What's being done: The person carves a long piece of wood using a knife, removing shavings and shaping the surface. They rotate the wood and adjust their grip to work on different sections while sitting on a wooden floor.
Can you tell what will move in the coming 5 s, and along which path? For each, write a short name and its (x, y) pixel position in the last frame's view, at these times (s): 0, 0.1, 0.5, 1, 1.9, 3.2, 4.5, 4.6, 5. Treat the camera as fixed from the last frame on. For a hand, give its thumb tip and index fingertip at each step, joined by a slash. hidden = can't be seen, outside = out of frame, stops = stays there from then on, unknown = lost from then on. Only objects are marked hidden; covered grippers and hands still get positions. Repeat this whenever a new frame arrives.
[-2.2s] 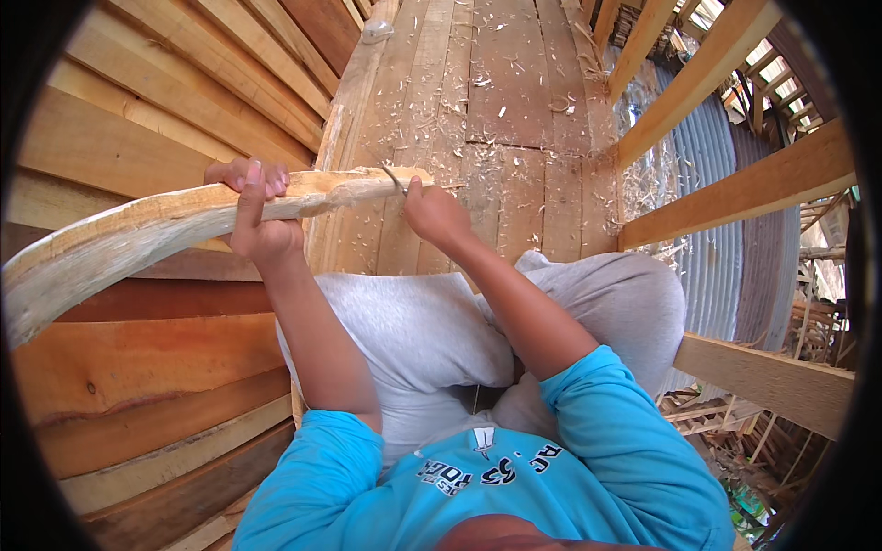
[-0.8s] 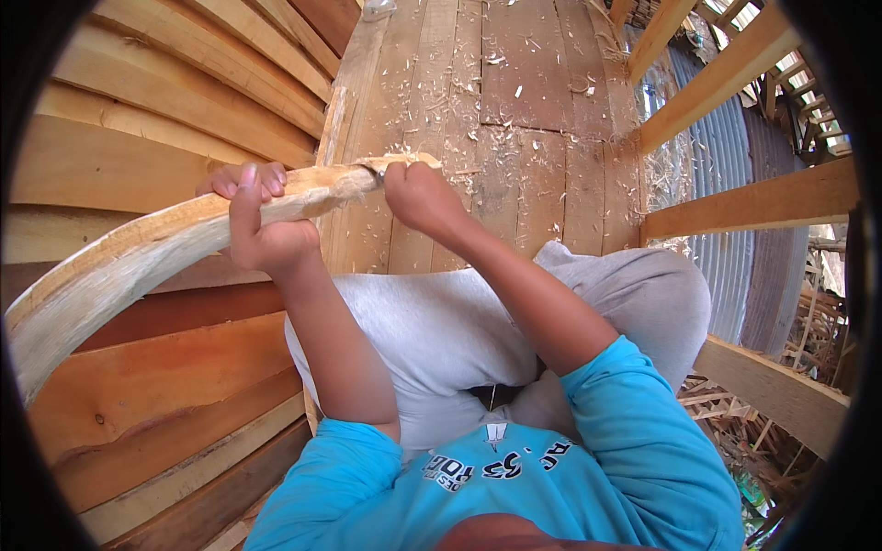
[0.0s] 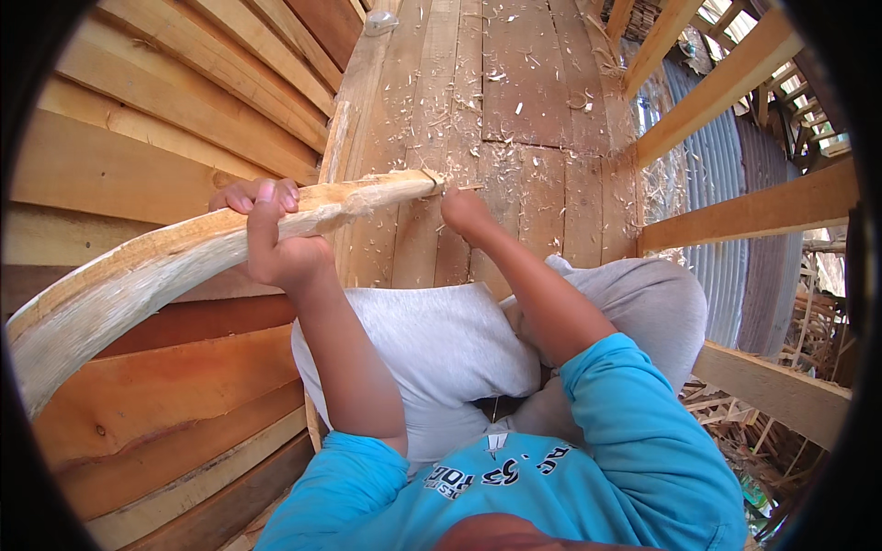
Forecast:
long pale wooden stick: (220, 238) (215, 249) (198, 225) (164, 199) (167, 99) (192, 185) (210, 211) (213, 214) (209, 207)
knife with dark handle: (436, 180) (383, 190) (430, 181) (432, 179) hidden (399, 175) (384, 183) (376, 182) (386, 171)
left hand: (266, 195)/(239, 203) (264, 205)/(236, 216) (267, 176)/(236, 187) (248, 159)/(232, 176) (280, 104)/(275, 111) (243, 148)/(227, 159) (245, 167)/(225, 182) (244, 174)/(226, 186) (238, 165)/(221, 178)
right hand: (443, 193)/(445, 204) (411, 192)/(414, 207) (448, 197)/(450, 201) (448, 183)/(458, 193) (450, 176)/(461, 190) (420, 177)/(427, 197) (410, 184)/(417, 204) (407, 191)/(416, 207) (410, 178)/(416, 206)

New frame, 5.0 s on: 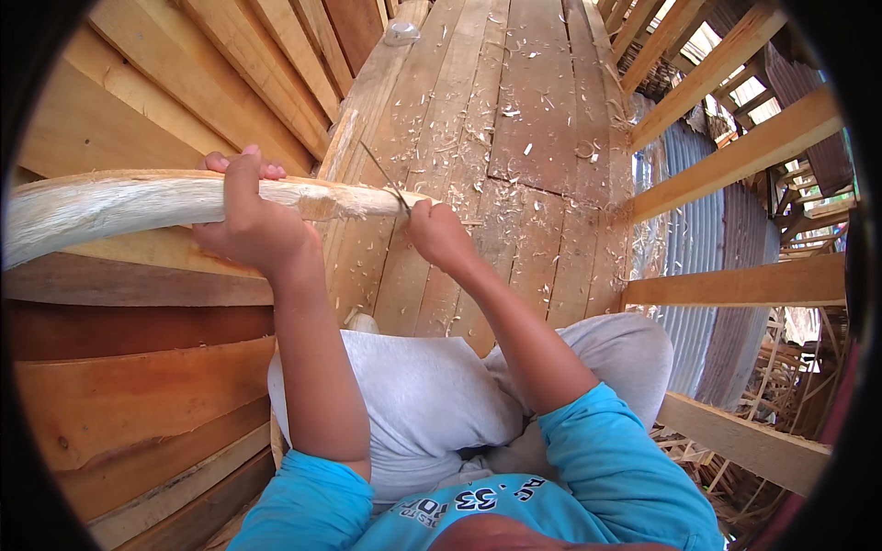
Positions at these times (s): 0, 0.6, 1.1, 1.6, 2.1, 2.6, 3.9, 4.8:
long pale wooden stick: (207, 197) (192, 186) (229, 174) (231, 169) (180, 223) (172, 267) (165, 264) (177, 259)
knife with dark handle: (393, 187) (399, 185) (470, 173) (561, 245) (504, 236) (517, 190) (509, 286) (509, 286)
left hand: (250, 154)/(228, 165) (244, 145)/(231, 162) (247, 140)/(238, 142) (261, 158)/(248, 146) (254, 194)/(248, 195) (214, 238)/(207, 243) (203, 239)/(194, 245) (231, 231)/(223, 239)
right hand: (420, 201)/(419, 231) (405, 194)/(413, 223) (460, 180)/(471, 199) (543, 240)/(549, 246) (505, 243)/(511, 240) (521, 223)/(522, 221) (448, 236)/(448, 218) (511, 189)/(519, 166)

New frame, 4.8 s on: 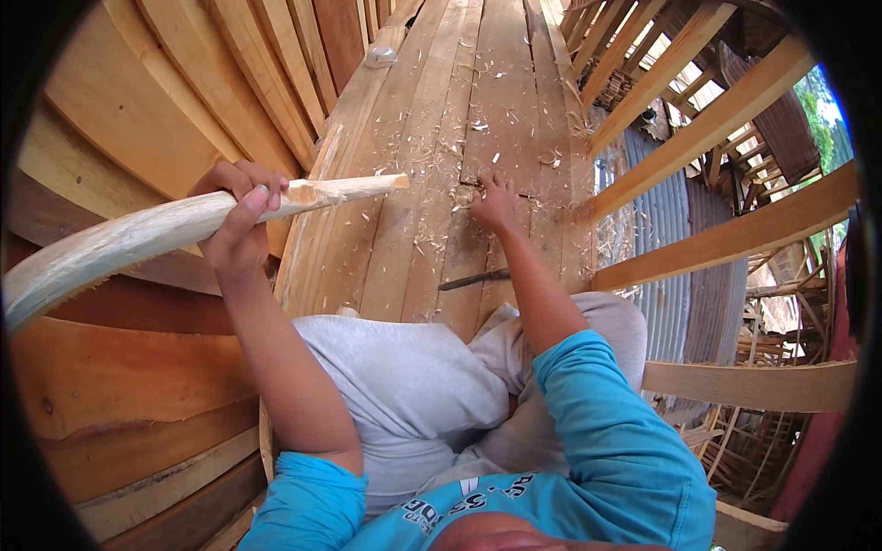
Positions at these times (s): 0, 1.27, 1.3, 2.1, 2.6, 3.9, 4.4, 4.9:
long pale wooden stick: (200, 218) (202, 200) (203, 200) (222, 168) (214, 169) (197, 184) (209, 159) (183, 190)
knife with dark handle: (482, 277) (482, 277) (482, 277) (482, 277) (482, 277) (482, 277) (482, 277) (488, 233)
left hand: (254, 195)/(243, 205) (259, 173)/(251, 184) (260, 173)/(253, 184) (320, 160)/(305, 169) (308, 153)/(298, 166) (298, 166)/(284, 177) (318, 154)/(306, 163) (328, 181)/(312, 193)
right hand: (481, 196)/(488, 175) (426, 206)/(444, 194) (423, 208)/(446, 191) (432, 235)/(426, 231) (437, 250)/(424, 212) (365, 114)/(371, 119) (459, 172)/(467, 167) (489, 237)/(499, 236)

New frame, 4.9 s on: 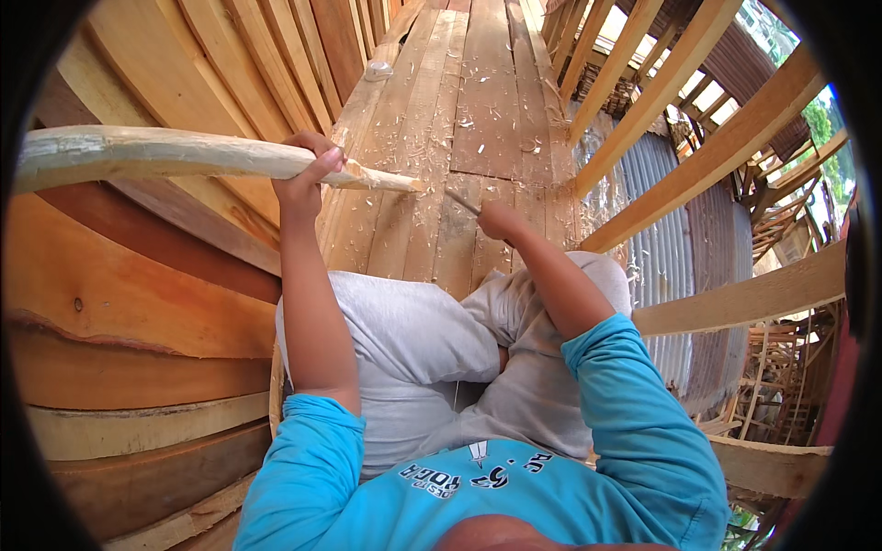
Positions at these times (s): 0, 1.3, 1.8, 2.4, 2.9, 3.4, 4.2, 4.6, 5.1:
long pale wooden stick: (227, 156) (280, 130) (271, 133) (280, 139) (290, 137) (291, 129) (284, 132) stops
knife with dark handle: (471, 208) (405, 165) (409, 159) (397, 165) (415, 168) (428, 177) (393, 162) (382, 156) (405, 170)
left hand: (334, 151)/(323, 160) (340, 133)/(331, 139) (327, 136)/(317, 141) (342, 148)/(328, 150) (347, 153)/(334, 152) (352, 143)/(339, 143) (329, 131)/(317, 134) (331, 132)/(320, 136) (322, 141)/(313, 143)
right hand: (478, 219)/(487, 218) (408, 190)/(413, 198) (412, 191)/(411, 201) (412, 178)/(417, 213) (423, 184)/(429, 214) (425, 199)/(432, 217) (401, 188)/(406, 209) (394, 184)/(400, 206) (406, 194)/(413, 211)

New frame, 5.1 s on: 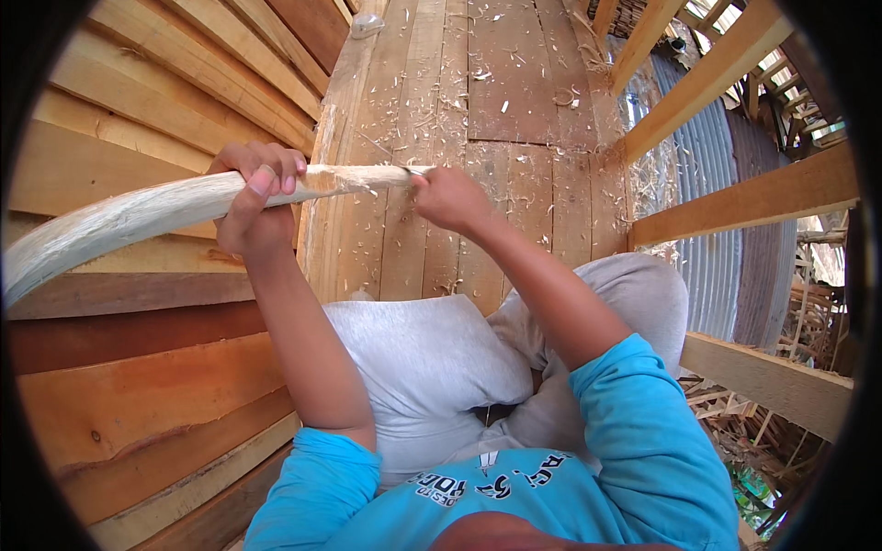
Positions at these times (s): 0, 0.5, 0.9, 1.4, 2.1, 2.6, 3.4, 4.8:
long pale wooden stick: (207, 198) (213, 196) (209, 192) (208, 195) (202, 194) (204, 189) (187, 183) (191, 204)
knife with dark handle: (402, 167) (445, 171) (405, 169) (362, 165) (376, 162) (372, 153) (406, 158) (377, 163)
left hand: (258, 186)/(251, 187) (256, 183)/(249, 184) (248, 172)/(241, 174) (241, 168)/(238, 171) (233, 161)/(229, 169) (236, 151)/(233, 160) (255, 121)/(247, 144) (243, 173)/(241, 184)
right hand: (416, 183)/(429, 199) (450, 185)/(461, 200) (417, 184)/(429, 203) (391, 182)/(405, 203) (392, 184)/(401, 202) (395, 175)/(405, 197) (419, 183)/(424, 199) (400, 159)/(407, 191)

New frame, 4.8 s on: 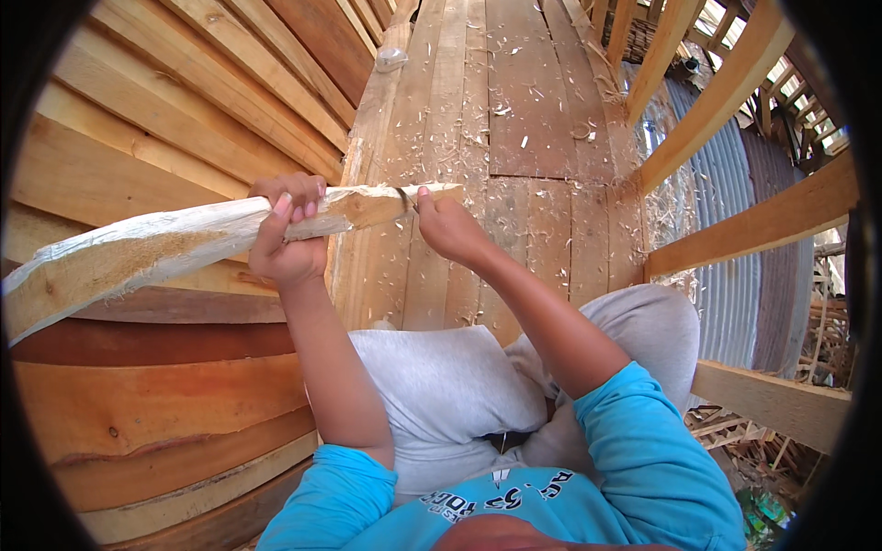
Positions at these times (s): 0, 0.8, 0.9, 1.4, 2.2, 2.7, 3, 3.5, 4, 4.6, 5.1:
long pale wooden stick: (227, 230) (250, 230) (253, 226) (249, 253) (244, 262) (253, 242) (249, 246) (231, 238) (237, 246) (245, 248) (258, 258)
knife with dark handle: (402, 197) (439, 190) (457, 184) (409, 196) (387, 199) (463, 191) (430, 199) (440, 187) (402, 195) (465, 205) (418, 198)
left hand: (278, 205)/(275, 215) (340, 215)/(323, 214) (345, 211)/(326, 208) (322, 240)/(304, 236) (321, 260)/(305, 252) (320, 242)/(305, 237) (316, 248)/(304, 241) (309, 226)/(298, 226) (312, 236)/(300, 233) (320, 247)/(306, 237) (323, 276)/(312, 257)
right hand: (425, 195)/(431, 225) (459, 190)/(460, 214) (475, 195)/(476, 213) (441, 195)/(445, 218) (431, 198)/(440, 219) (480, 204)/(483, 216) (452, 199)/(453, 218) (461, 195)/(463, 216) (440, 202)/(441, 222) (470, 206)/(477, 217) (448, 203)/(447, 214)

